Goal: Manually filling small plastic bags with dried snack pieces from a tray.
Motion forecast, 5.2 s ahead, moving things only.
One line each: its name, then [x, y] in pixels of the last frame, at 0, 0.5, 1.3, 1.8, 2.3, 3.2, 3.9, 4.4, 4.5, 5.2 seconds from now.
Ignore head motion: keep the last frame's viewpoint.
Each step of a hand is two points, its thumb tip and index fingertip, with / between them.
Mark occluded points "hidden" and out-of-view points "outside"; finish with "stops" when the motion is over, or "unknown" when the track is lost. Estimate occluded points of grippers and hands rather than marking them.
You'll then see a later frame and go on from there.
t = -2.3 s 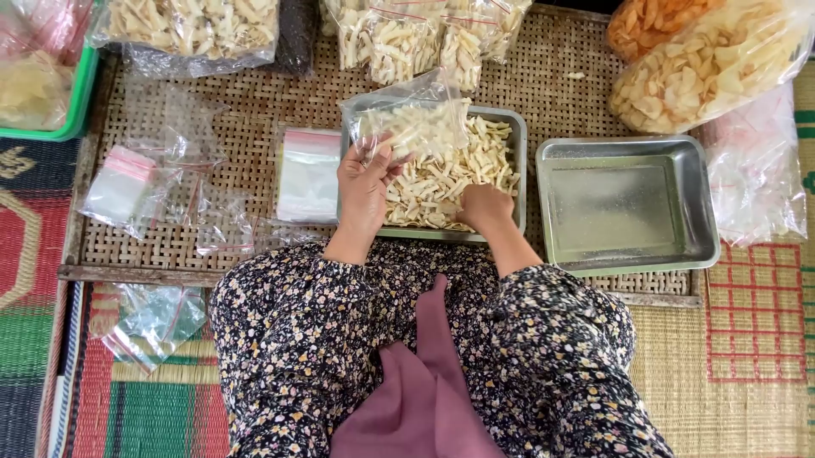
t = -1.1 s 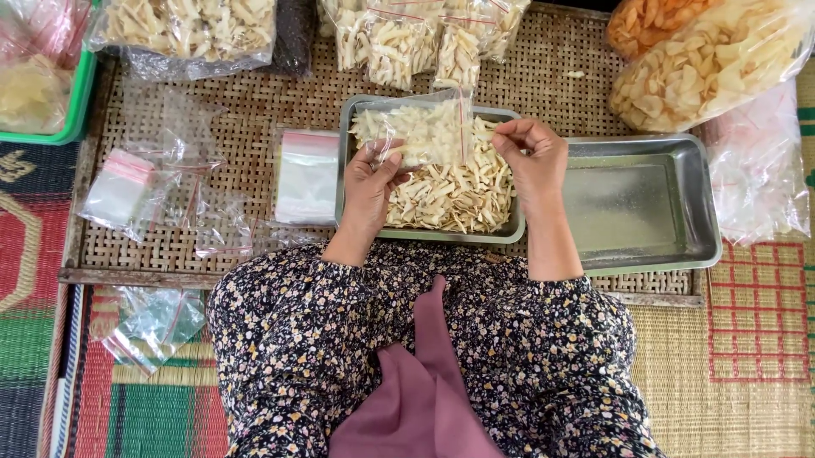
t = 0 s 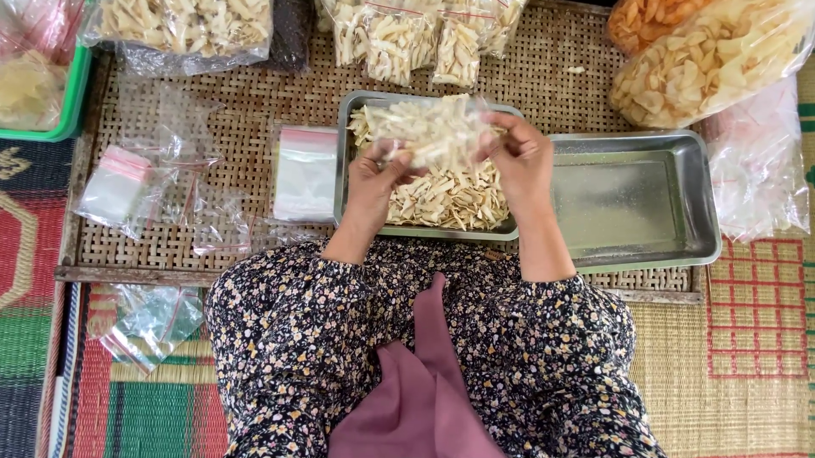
small clear zip bag of snack pieces: [427, 132] [405, 119] [416, 123] [419, 126] [431, 133] [427, 140] [394, 117] stops
pale dried snack strip: hidden hidden [497, 118] [498, 121] [480, 127] hidden hidden hidden hidden hidden
left hand: [411, 154]/[406, 143] [389, 148]/[384, 137] [401, 148]/[397, 134] [402, 151]/[398, 136] [411, 155]/[407, 142] [420, 162]/[412, 151] [382, 143]/[371, 136] [385, 144]/[375, 133] stops
right hand: [483, 137]/[483, 124] [459, 194]/[459, 177] [513, 131]/[510, 119] [515, 120]/[522, 117] [496, 125]/[503, 122] [453, 159]/[449, 154] [424, 220]/[413, 177] [460, 178]/[466, 164] [473, 168]/[473, 157] [496, 171]/[494, 169]

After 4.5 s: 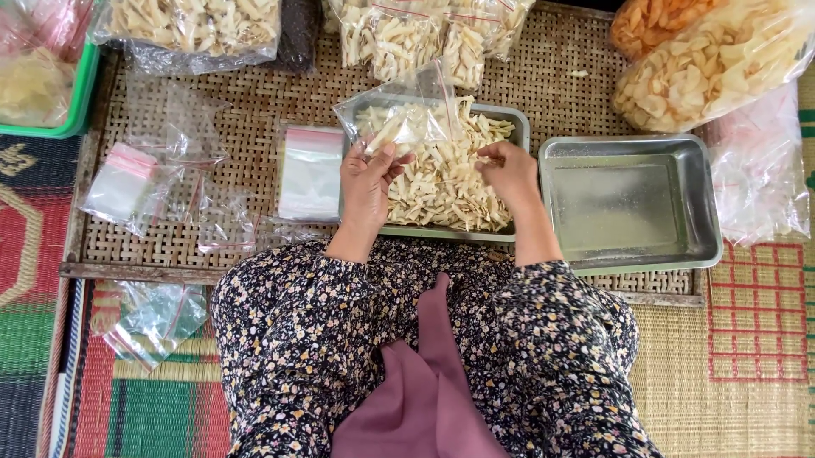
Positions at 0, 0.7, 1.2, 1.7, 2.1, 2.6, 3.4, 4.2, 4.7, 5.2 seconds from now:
small clear zip bag of snack pieces: [401, 117] [406, 117] [403, 115] [411, 121] [423, 130] [440, 142] [442, 147] [412, 119] stops
pale dried snack strip: hidden hidden hidden [483, 160] [502, 125] [475, 144] hidden hidden hidden hidden
left hand: [394, 143]/[382, 135] [396, 148]/[384, 135] [385, 141]/[382, 132] [369, 135]/[389, 132] [381, 138]/[396, 133] [401, 145]/[418, 139] [432, 167]/[434, 146] [394, 143]/[390, 121] stops
right hand: [476, 169]/[477, 158] [500, 172]/[497, 170] [464, 196]/[468, 171] [488, 163]/[485, 163] [514, 132]/[522, 129] [484, 147]/[492, 138] [463, 155]/[470, 149] [492, 180]/[495, 175] [477, 175]/[483, 166] [487, 157]/[486, 153]

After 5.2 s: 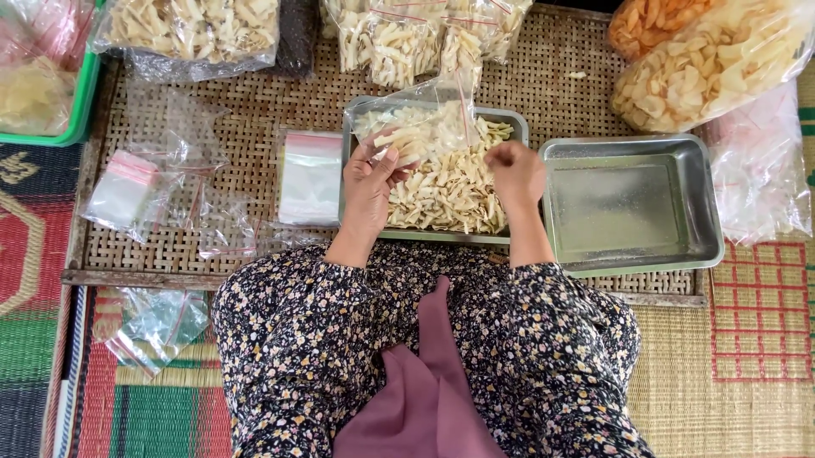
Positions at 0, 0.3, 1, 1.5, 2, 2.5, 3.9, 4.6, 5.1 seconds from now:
small clear zip bag of snack pieces: [415, 125] [420, 128] [438, 143] [436, 146] [395, 120] [402, 121] [405, 119] [409, 124] [416, 130]
pale dried snack strip: hidden hidden hidden hidden hidden hidden hidden [478, 155] [497, 120]
left hand: [396, 149]/[392, 129] [396, 149]/[394, 134] [415, 160]/[413, 144] [421, 172]/[417, 155] [382, 145]/[377, 134] [386, 146]/[380, 136] [389, 145]/[382, 141] [392, 147]/[387, 139] [390, 149]/[392, 138]
right hand: [487, 160]/[486, 156] [504, 135]/[507, 119] [476, 150]/[483, 143] [449, 160]/[457, 150] [484, 205]/[505, 183] [459, 179]/[471, 149] [478, 168]/[474, 159] [479, 154]/[478, 150] [517, 117]/[522, 113]

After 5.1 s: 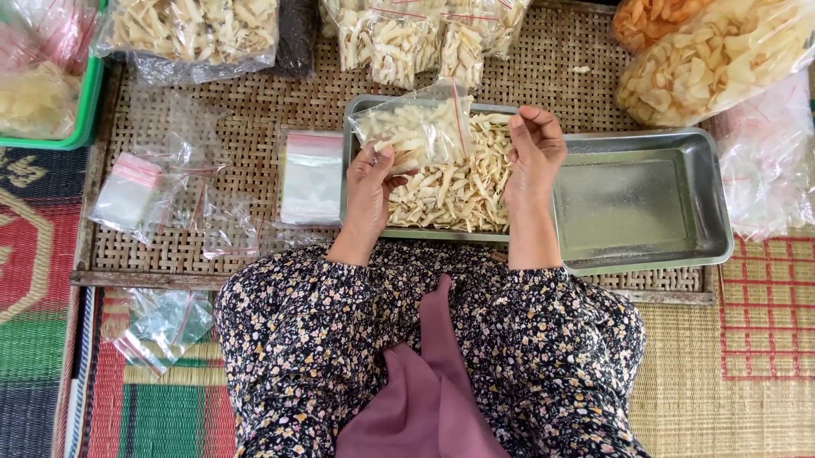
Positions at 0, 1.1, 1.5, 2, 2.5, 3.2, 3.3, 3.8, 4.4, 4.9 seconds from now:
small clear zip bag of snack pieces: [415, 130] [428, 140] [427, 149] [431, 143] [429, 141] [419, 133] [404, 121] [375, 111] [396, 119] [398, 123]
left hand: [389, 149]/[391, 138] [419, 163]/[411, 144] [418, 171]/[410, 158] [415, 162]/[407, 138] [397, 148]/[400, 140] [396, 154]/[388, 142] [380, 149]/[366, 137] [352, 144]/[339, 136] [370, 149]/[358, 141] [375, 152]/[364, 144]
right hand: [517, 114]/[522, 110] [444, 150]/[451, 140] [442, 153]/[444, 136] [460, 139]/[453, 124] [448, 143]/[447, 138] [490, 137]/[493, 117] [492, 158]/[493, 142] [417, 216]/[375, 192] [408, 205]/[401, 194] [471, 181]/[460, 181]

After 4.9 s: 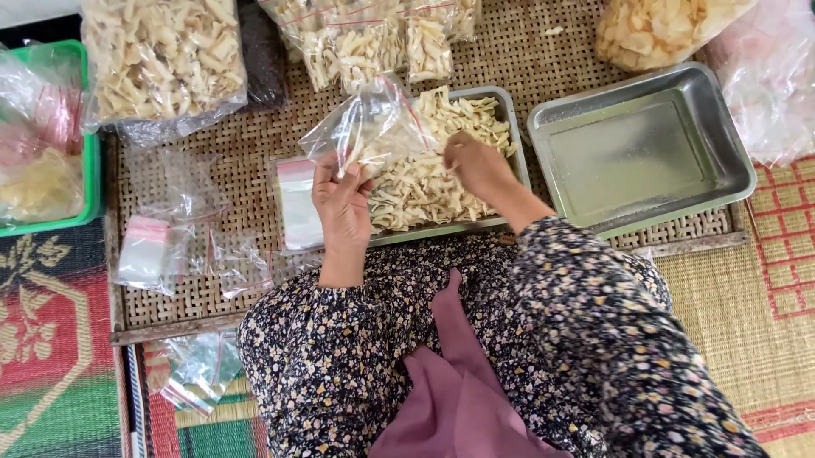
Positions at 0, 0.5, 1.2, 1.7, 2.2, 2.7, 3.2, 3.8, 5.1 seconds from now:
small clear zip bag of snack pieces: [369, 131] [383, 131] [395, 132] [404, 140] [405, 140] [406, 141] [406, 140] [411, 145] [407, 158]
pale dried snack strip: hidden hidden [465, 137] [452, 118] hidden hidden hidden hidden hidden
left hand: [352, 165]/[341, 159] [366, 164]/[352, 158] [374, 161]/[357, 155] [389, 163]/[376, 150] [389, 164]/[376, 156] [398, 166]/[384, 156] [405, 168]/[397, 152] [403, 170]/[384, 139] [375, 159]/[386, 154]
right hand: [459, 171]/[449, 173] [477, 164]/[475, 147] [478, 136]/[475, 127] [465, 114]/[468, 105] [456, 145]/[454, 135] [438, 150]/[440, 138] [437, 149]/[440, 138] [432, 148]/[428, 133] [444, 150]/[431, 158]

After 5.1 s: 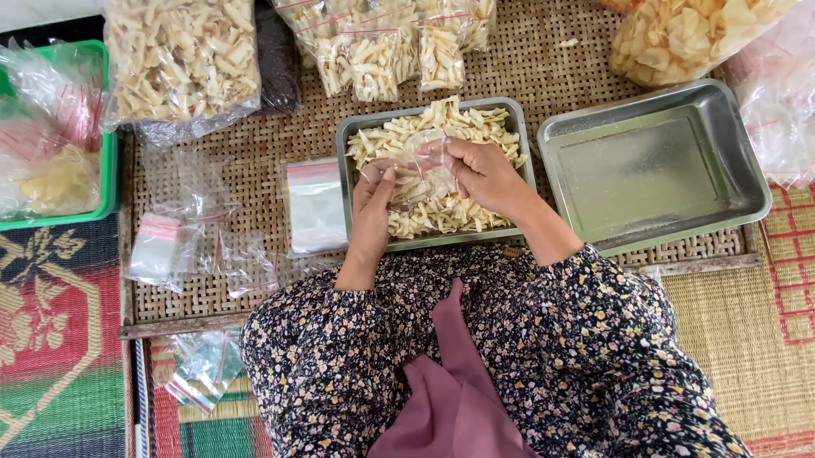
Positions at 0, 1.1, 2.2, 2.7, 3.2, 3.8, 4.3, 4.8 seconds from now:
small clear zip bag of snack pieces: [415, 169] [421, 151] [403, 139] [408, 143] [418, 150] [421, 152] [418, 154] [394, 134]
pale dried snack strip: hidden hidden hidden [473, 124] [450, 142] hidden hidden hidden
left hand: [384, 169]/[395, 164] [379, 165]/[395, 147] [374, 170]/[380, 167] [375, 173]/[382, 168] [382, 174]/[389, 172] [402, 177]/[405, 163] [404, 180]/[406, 165] [366, 172]/[370, 162]
right hand: [453, 163]/[439, 170] [449, 140]/[447, 149] [479, 173]/[478, 170] [492, 129]/[487, 123] [481, 142]/[467, 139] [452, 162]/[450, 155] [442, 157]/[432, 149] [469, 137]/[471, 133]

